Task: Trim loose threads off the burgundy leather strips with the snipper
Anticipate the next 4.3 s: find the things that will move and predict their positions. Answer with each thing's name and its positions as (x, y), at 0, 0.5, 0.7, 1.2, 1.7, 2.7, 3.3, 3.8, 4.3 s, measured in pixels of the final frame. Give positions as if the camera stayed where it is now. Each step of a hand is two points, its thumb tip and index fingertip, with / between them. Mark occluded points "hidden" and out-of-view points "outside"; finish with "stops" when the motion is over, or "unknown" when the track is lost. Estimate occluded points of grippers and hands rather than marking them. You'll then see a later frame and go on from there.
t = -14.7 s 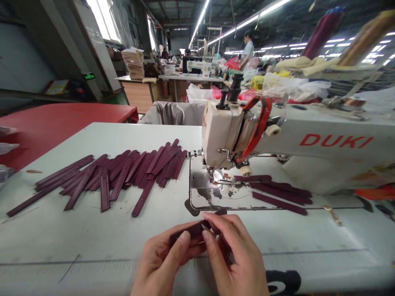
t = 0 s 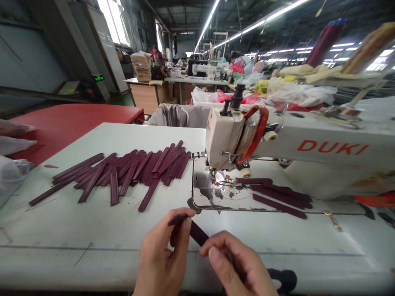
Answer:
burgundy leather strip: (195, 231) (196, 240) (167, 218) (190, 242) (187, 236) hidden (218, 233) (217, 228) (212, 227)
metal thread snipper: hidden (244, 247) (240, 242) (231, 231) (258, 245) hidden (280, 251) (235, 239) (229, 238)
left hand: (188, 222)/(196, 218) (191, 225)/(200, 237) (159, 211)/(166, 210) (204, 215)/(204, 241) (199, 215)/(200, 236) unknown

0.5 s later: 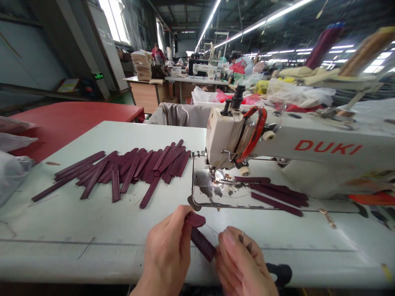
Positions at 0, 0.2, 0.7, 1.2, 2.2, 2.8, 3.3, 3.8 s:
burgundy leather strip: (196, 234) (168, 214) (191, 237) (188, 231) hidden (218, 228) (217, 223) (212, 222)
metal thread snipper: (242, 241) (238, 237) (229, 226) (255, 238) hidden (276, 245) (234, 234) (228, 233)
left hand: (191, 221)/(199, 231) (160, 207)/(167, 206) (204, 211)/(204, 236) (199, 211)/(200, 231) unknown

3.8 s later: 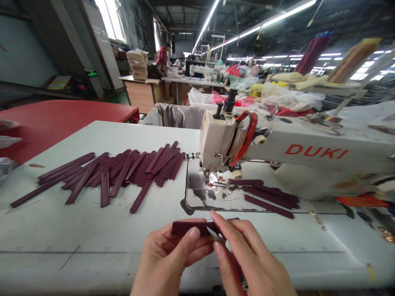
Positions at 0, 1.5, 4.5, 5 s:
burgundy leather strip: (202, 228) (195, 227) hidden (168, 222)
metal thread snipper: (218, 238) (211, 234) (207, 236) (225, 240)
left hand: (202, 227)/(207, 225) (189, 226)/(195, 227) unknown
right hand: (218, 248)/(212, 214) (209, 241)/(208, 212) (204, 238)/(204, 215) unknown

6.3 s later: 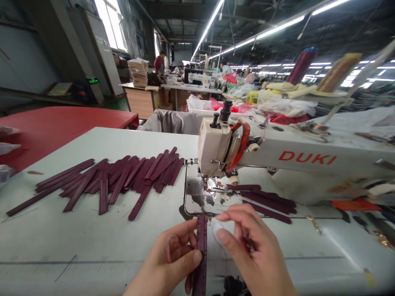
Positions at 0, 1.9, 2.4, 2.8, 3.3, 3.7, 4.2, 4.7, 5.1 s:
burgundy leather strip: (201, 258) hidden hidden (204, 261) (208, 264) (204, 257) (192, 265) (176, 244) (176, 238)
metal thread snipper: (248, 243) hidden hidden hidden (269, 285) (253, 262) (238, 241) (242, 241) (238, 235)
loose burgundy thread: (215, 230) (207, 233) (207, 233) (207, 233) (207, 233) (207, 233) hidden hidden hidden

